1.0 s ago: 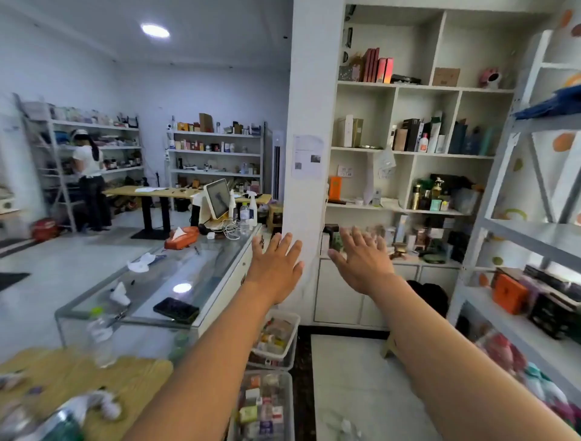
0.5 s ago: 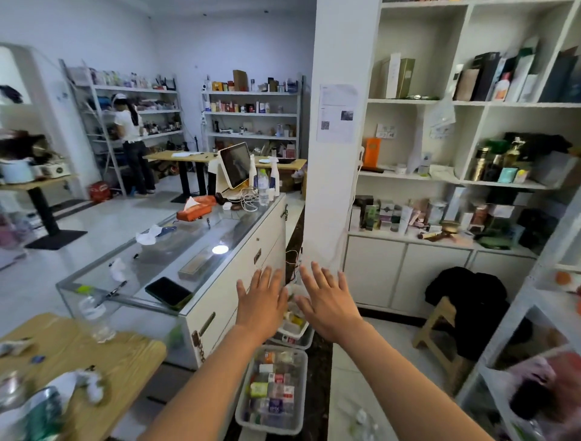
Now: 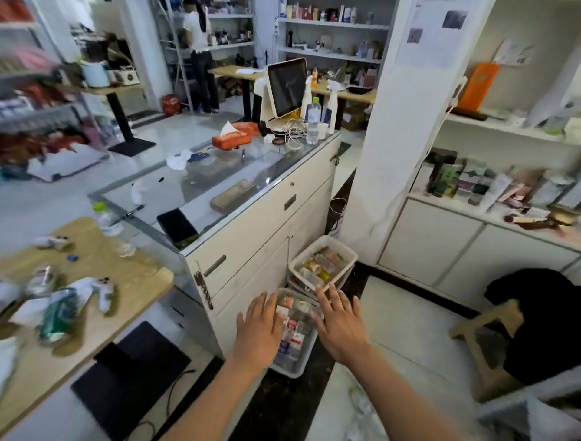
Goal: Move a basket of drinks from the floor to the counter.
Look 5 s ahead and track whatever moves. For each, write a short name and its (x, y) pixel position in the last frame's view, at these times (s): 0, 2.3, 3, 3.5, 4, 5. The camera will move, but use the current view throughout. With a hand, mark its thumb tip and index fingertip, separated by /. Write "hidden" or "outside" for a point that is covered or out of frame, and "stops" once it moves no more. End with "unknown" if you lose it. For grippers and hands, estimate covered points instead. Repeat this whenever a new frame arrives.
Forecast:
white perforated plastic basket: (292, 333) (284, 326) (286, 330) (286, 330) (289, 334) (329, 232)
purple-label water bottle: hidden (277, 346) (274, 349) (274, 348) (277, 350) (308, 241)
jasmine tea bottle with lime-green label: hidden (268, 336) (269, 342) (268, 343) (272, 345) (297, 242)
tea bottle with green neck band and white label: hidden (272, 353) (267, 355) (268, 353) (270, 356) (295, 240)
barley water bottle with red and white label: (297, 339) (294, 340) (292, 348) (292, 347) (295, 349) (331, 249)
purple-label water bottle: hidden (262, 342) (259, 340) (259, 340) (262, 342) (288, 236)
left hand: (280, 310)/(275, 290) (294, 352)/(286, 350) (285, 358)/(277, 356) (274, 352)/(263, 359) (272, 355)/(263, 360) (290, 233)/(288, 238)
right hand: (310, 308)/(319, 282) (318, 313)/(320, 311) (325, 327)/(327, 325) (295, 309)/(298, 309) (299, 312)/(303, 308) (342, 200)/(344, 200)

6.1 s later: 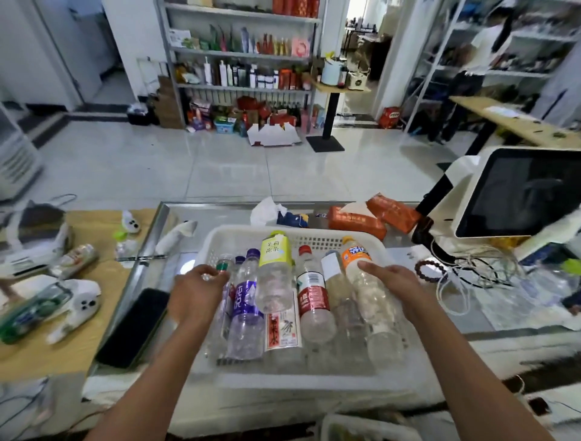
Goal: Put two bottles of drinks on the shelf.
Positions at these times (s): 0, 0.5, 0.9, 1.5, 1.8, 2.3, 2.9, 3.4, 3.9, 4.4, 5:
white perforated plastic basket: (304, 307) (305, 295) (307, 296) (296, 296) stops
purple-label water bottle: (247, 304) (249, 296) (247, 297) (245, 294) (245, 294) (245, 294) (253, 306) (257, 284) (260, 290) (270, 278) outside
jasmine tea bottle with lime-green label: (275, 271) (276, 263) (274, 264) (271, 261) (272, 261) (281, 275) (292, 274) (294, 273) (297, 280) (324, 299) outside
tea bottle with green neck band and white label: (220, 296) (224, 271) (225, 282) stops
barley water bottle with red and white label: (283, 327) (285, 319) (279, 326) (255, 336) stops
purple-label water bottle: (235, 282) (236, 276) (237, 270) (235, 274) stops
left hand: (228, 270)/(218, 273) (228, 262)/(213, 265) (228, 285)/(199, 263) (236, 308)/(201, 291) (234, 312)/(231, 291) (233, 308)/(208, 278) (268, 275)/(239, 269) (276, 289)/(251, 261) (264, 323)/(255, 270) (283, 311)/(266, 261) outside
right hand: (359, 263)/(373, 274) (363, 258)/(372, 270) (369, 248)/(375, 257) (256, 261)/(277, 261) (264, 262)/(278, 266) (272, 277)/(288, 275) (290, 283)/(298, 278) (294, 286)/(294, 281) (287, 296)/(295, 286) (302, 329)/(318, 310) outside

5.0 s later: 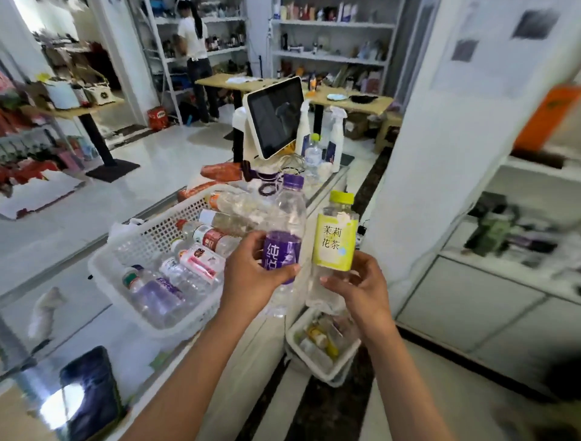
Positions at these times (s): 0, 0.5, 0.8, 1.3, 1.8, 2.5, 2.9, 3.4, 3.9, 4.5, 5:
purple-label water bottle: (283, 244) (492, 342) outside hidden hidden hidden hidden hidden hidden hidden hidden
jasmine tea bottle with lime-green label: (333, 250) outside hidden hidden hidden hidden hidden hidden hidden hidden hidden
left hand: (298, 270)/(277, 238) (498, 386)/(483, 324) outside unknown
right hand: (319, 280)/(343, 255) (525, 410)/outside outside unknown

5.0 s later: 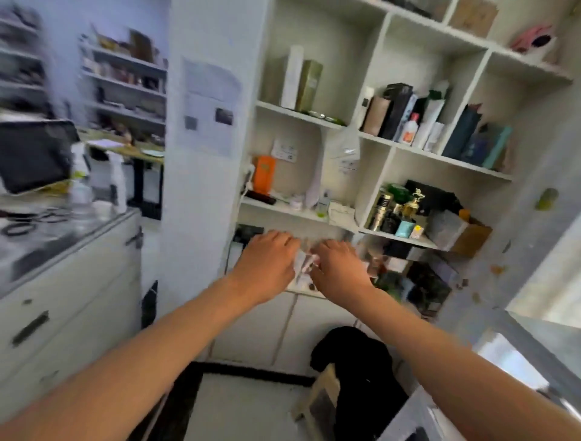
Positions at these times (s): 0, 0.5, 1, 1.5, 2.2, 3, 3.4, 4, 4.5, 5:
tea bottle with green neck band and white label: hidden outside outside outside outside outside outside outside outside (161, 337)
barley water bottle with red and white label: hidden outside outside outside outside outside outside outside outside (201, 366)
left hand: (291, 264)/(296, 246) outside outside outside outside outside outside outside outside (150, 410)/(147, 353)
right hand: (316, 267)/(312, 251) outside outside outside outside outside outside outside outside/(5, 281) (169, 425)/(213, 396)

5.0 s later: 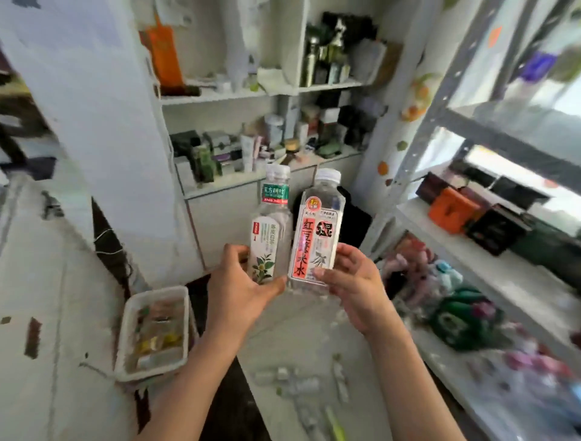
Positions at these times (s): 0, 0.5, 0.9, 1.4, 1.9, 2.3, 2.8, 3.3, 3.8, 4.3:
tea bottle with green neck band and white label: (270, 232) (524, 243) outside outside outside (552, 60) (547, 62) stops
barley water bottle with red and white label: (316, 233) (577, 256) outside outside outside outside outside (575, 70) stops
left hand: (291, 279)/(255, 252) (513, 296)/(479, 255) (569, 226)/(544, 184) outside (579, 89)/(562, 60) (537, 94)/(525, 72) (535, 92)/(523, 74) (531, 95)/(518, 67) (523, 112)/(510, 105) (424, 136)/(416, 125)
right hand: (314, 277)/(322, 251) (543, 299)/(552, 273) outside outside outside (577, 94)/outside (560, 100)/(580, 90) (551, 97)/(562, 90) (546, 114)/(548, 114) (457, 129)/(447, 126)

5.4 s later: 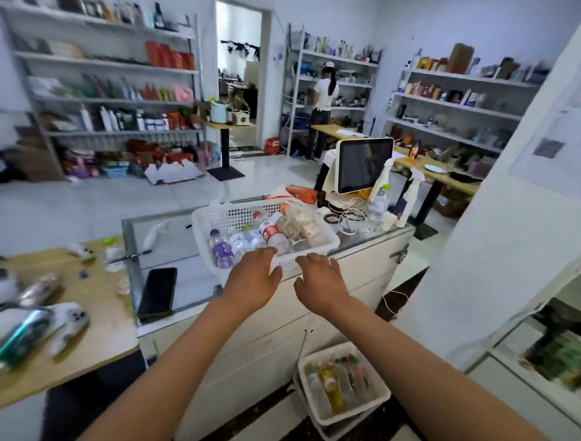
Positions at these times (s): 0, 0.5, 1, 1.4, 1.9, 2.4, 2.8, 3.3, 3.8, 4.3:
purple-label water bottle: (221, 252) (221, 252) (221, 252) (222, 251) (223, 251) (222, 220) (201, 209) (201, 213) (233, 202) (352, 246)
clear water bottle with white cap and label: (240, 246) (240, 246) (240, 246) (242, 247) (242, 250) (240, 249) (232, 251) (230, 249) (264, 204) (400, 256)
left hand: (282, 263)/(278, 247) (265, 247)/(261, 246) (238, 247)/(233, 247) (236, 252)/(228, 256) (241, 255)/(230, 255) (239, 227)/(221, 224) (219, 218)/(199, 213) (213, 221)/(200, 213) (239, 218)/(229, 202) (348, 280)/(346, 251)
right hand: (300, 279)/(299, 260) (289, 240)/(286, 228) (260, 241)/(253, 232) (252, 246)/(254, 249) (248, 251)/(252, 252) (242, 250)/(249, 253) (222, 252)/(235, 252) (223, 256)/(231, 252) (246, 215)/(253, 210) (364, 272)/(382, 263)

